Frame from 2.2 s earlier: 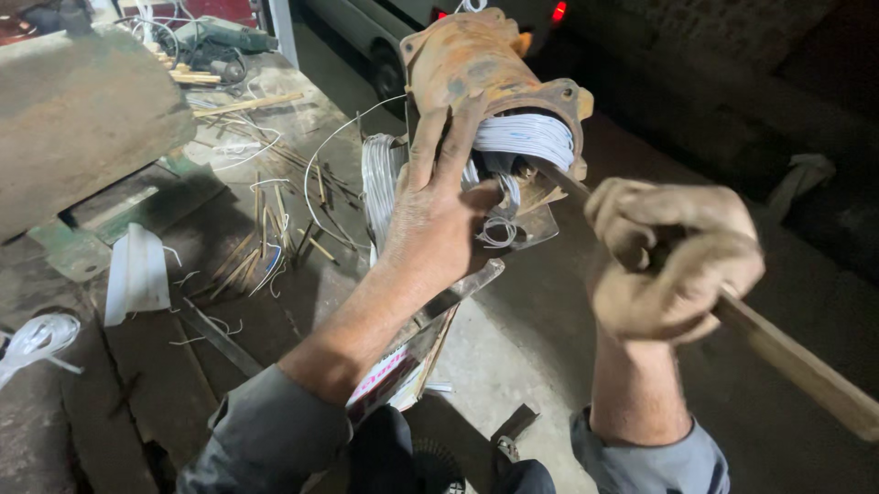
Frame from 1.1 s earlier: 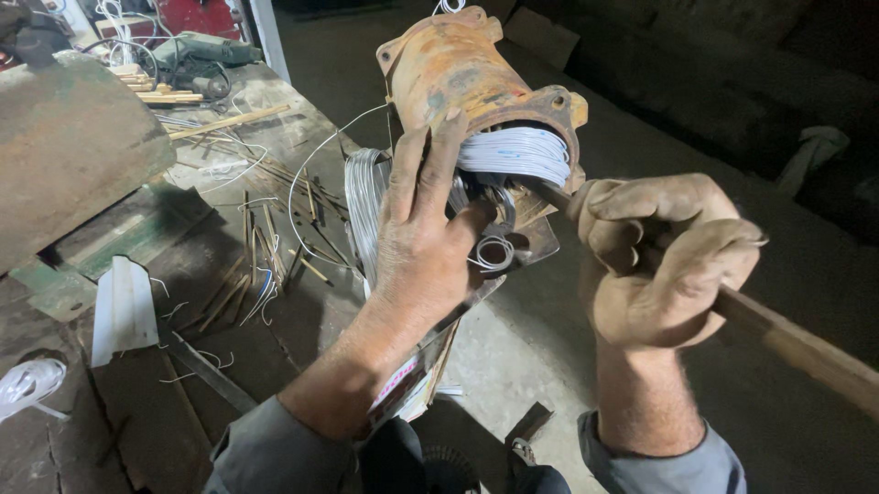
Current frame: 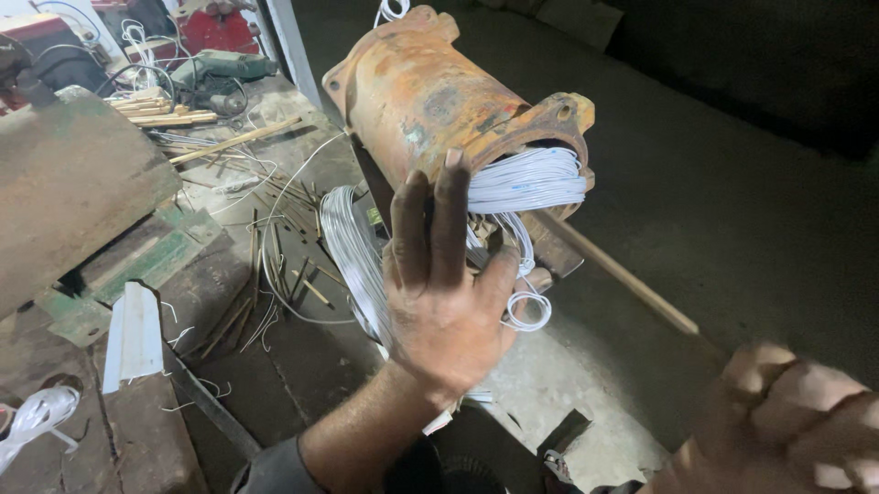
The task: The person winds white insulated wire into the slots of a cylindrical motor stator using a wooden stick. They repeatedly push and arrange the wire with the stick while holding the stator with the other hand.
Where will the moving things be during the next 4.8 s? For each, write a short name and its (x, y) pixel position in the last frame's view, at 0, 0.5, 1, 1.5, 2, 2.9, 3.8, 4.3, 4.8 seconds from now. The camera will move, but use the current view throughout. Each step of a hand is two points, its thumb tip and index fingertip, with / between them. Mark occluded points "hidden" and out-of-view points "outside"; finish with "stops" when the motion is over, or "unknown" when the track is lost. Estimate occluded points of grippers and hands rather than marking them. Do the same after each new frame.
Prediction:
wooden stick: (714, 346) (702, 320) (678, 334) (667, 359) (724, 362) outside outside (531, 466) outside
left hand: (521, 269)/(508, 232) (528, 242)/(501, 220) (525, 263)/(489, 248) (509, 277)/(485, 256) (522, 273)/(494, 264) (544, 306)/(495, 271) (490, 302)/(475, 285) (477, 270)/(432, 200) (518, 334)/(480, 288)
right hand: (844, 419)/(811, 467) (798, 381)/(779, 419) (813, 440)/(768, 437) outside/(756, 442) outside/(713, 367) unknown

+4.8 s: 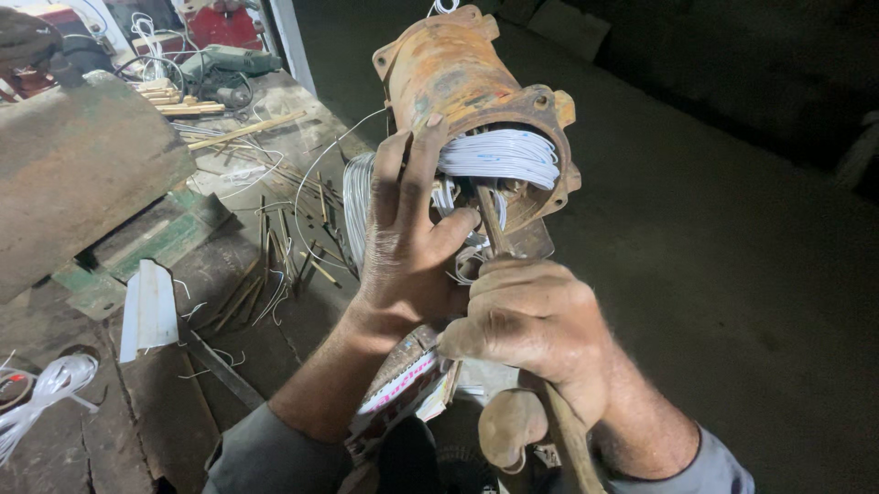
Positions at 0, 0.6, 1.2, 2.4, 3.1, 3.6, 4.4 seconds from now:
wooden stick: (533, 343) (506, 351) (507, 371) (688, 321) (688, 318) (682, 327) (579, 344)
left hand: (494, 255)/(465, 222) (484, 224)/(469, 174) (468, 218)/(469, 165) (508, 249)/(467, 229) (502, 248)/(461, 229) (501, 247)/(465, 228) (473, 233)/(460, 229)
right hand: (487, 421)/(442, 340) (453, 400)/(432, 329) (453, 443)/(437, 345) outside/(754, 368) outside/(768, 375) outside/(732, 342) (679, 418)/(569, 322)

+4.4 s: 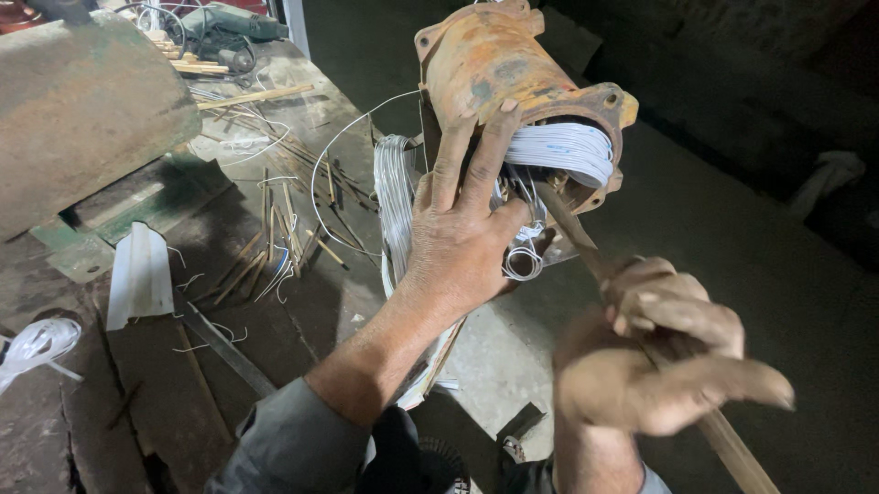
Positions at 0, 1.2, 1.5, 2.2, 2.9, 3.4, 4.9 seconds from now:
wooden stick: (646, 336) (626, 318) (662, 320) (711, 315) (776, 293) (673, 359) (586, 355)
left hand: (527, 225)/(514, 220) (538, 212)/(519, 220) (551, 226)/(524, 219) (545, 230)/(534, 215) (547, 253)/(538, 220) (532, 226)/(537, 186) (538, 211)/(537, 180)
right hand: (747, 407)/(634, 315) (731, 469)/(598, 387) (809, 464)/(658, 389) (811, 342)/(679, 307) (825, 275)/(682, 256) (699, 404)/(594, 336) (522, 422)/(541, 372)

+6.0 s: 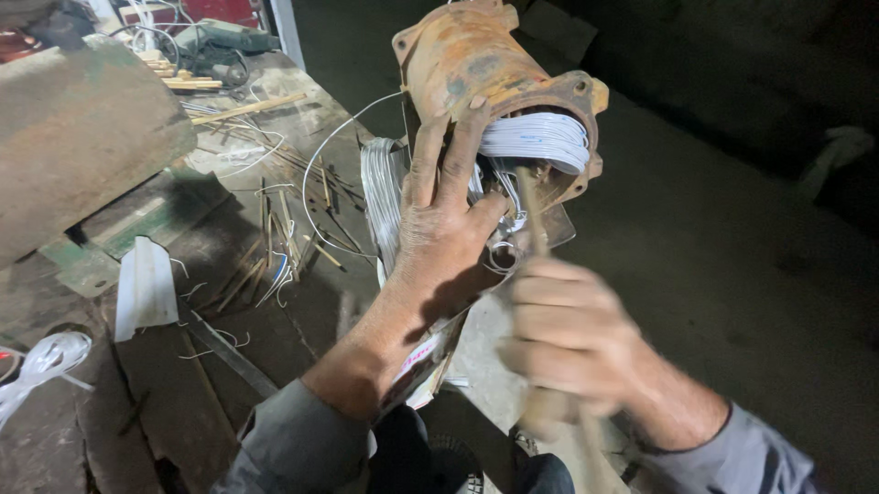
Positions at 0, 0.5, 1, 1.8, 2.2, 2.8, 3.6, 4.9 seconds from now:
wooden stick: (560, 336) (677, 294) (716, 274) (701, 334) outside (669, 128) (628, 98) (807, 373)
left hand: (504, 197)/(486, 117) (510, 228)/(496, 212) (518, 236)/(504, 229) (536, 218)/(519, 166) (552, 276)/(544, 240) (542, 259)/(531, 249) (521, 268)/(532, 240) (677, 159)/(602, 125)
right hand: (530, 419)/(515, 359) (747, 296)/(646, 275) (790, 251)/(673, 223) (760, 315)/(623, 297) outside/(798, 353) (559, 126)/(586, 89) (548, 111)/(580, 93) outside/(762, 316)

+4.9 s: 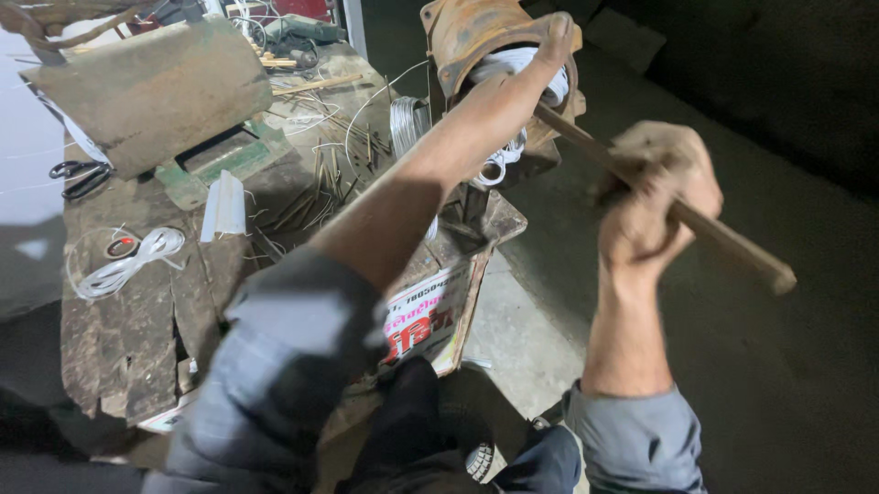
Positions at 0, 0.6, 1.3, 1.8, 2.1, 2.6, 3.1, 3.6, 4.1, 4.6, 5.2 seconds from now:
wooden stick: (646, 185) (632, 186) (629, 180) (633, 180) (636, 176) (656, 189) (680, 205) (707, 288) (691, 291) (679, 279) (637, 252)
white insulated wire coil with looped end: (505, 148) (505, 148) (505, 148) (505, 148) (505, 148) (505, 148) hidden hidden hidden hidden (485, 126)
left hand: (556, 30)/(552, 46) (559, 11)/(548, 60) (631, 27)/(565, 60) (640, 25)/(566, 73) (635, 20)/(591, 106) (592, 20)/(547, 40) (597, 14)/(546, 52) (574, 20)/(541, 44) (591, 48)/(546, 60) (602, 100)/(553, 110) (532, 205)/(514, 171)
right hand: (675, 171)/(629, 157) (656, 149)/(615, 161) (647, 135)/(606, 149) (644, 131)/(606, 153) (645, 123)/(620, 157) (696, 146)/(633, 167) (708, 157)/(655, 186) (757, 277)/(678, 262) (740, 285)/(670, 272) (714, 269)/(651, 257) (662, 238)/(622, 238)

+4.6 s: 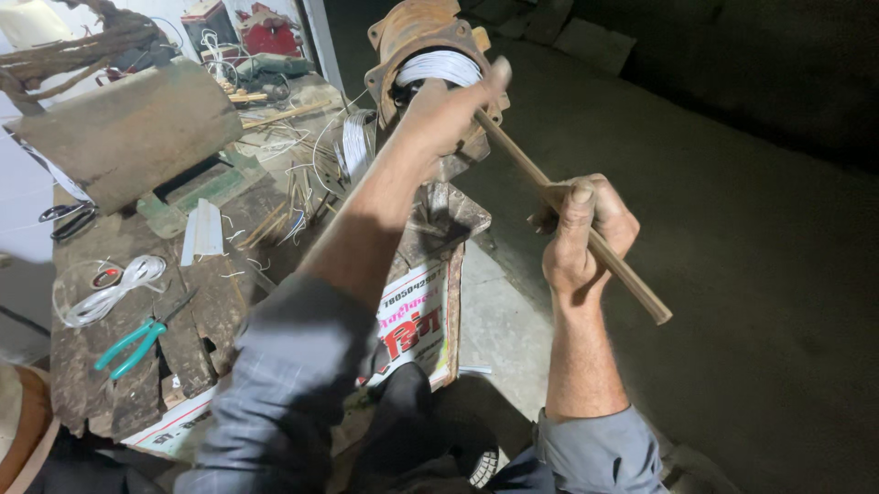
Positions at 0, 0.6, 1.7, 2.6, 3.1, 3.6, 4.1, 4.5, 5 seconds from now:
wooden stick: (566, 209) (536, 194) (512, 176) (494, 183) (495, 190) (494, 211) (600, 260) (531, 173) (572, 197)
left hand: (501, 75)/(474, 94) (463, 178)/(444, 150) (425, 154)/(424, 81) (422, 159)/(420, 100) (439, 170)/(420, 153) (444, 142)/(421, 135) (435, 146)/(417, 136) (437, 147)/(422, 130) (425, 148)/(397, 121)
right hand: (579, 189)/(550, 198) (546, 175)/(529, 187) (529, 229)/(533, 198) (487, 199)/(482, 173) (466, 166)/(470, 159) (464, 191)/(466, 186) (659, 226)/(625, 236) (598, 218)/(566, 163) (661, 260)/(627, 195)

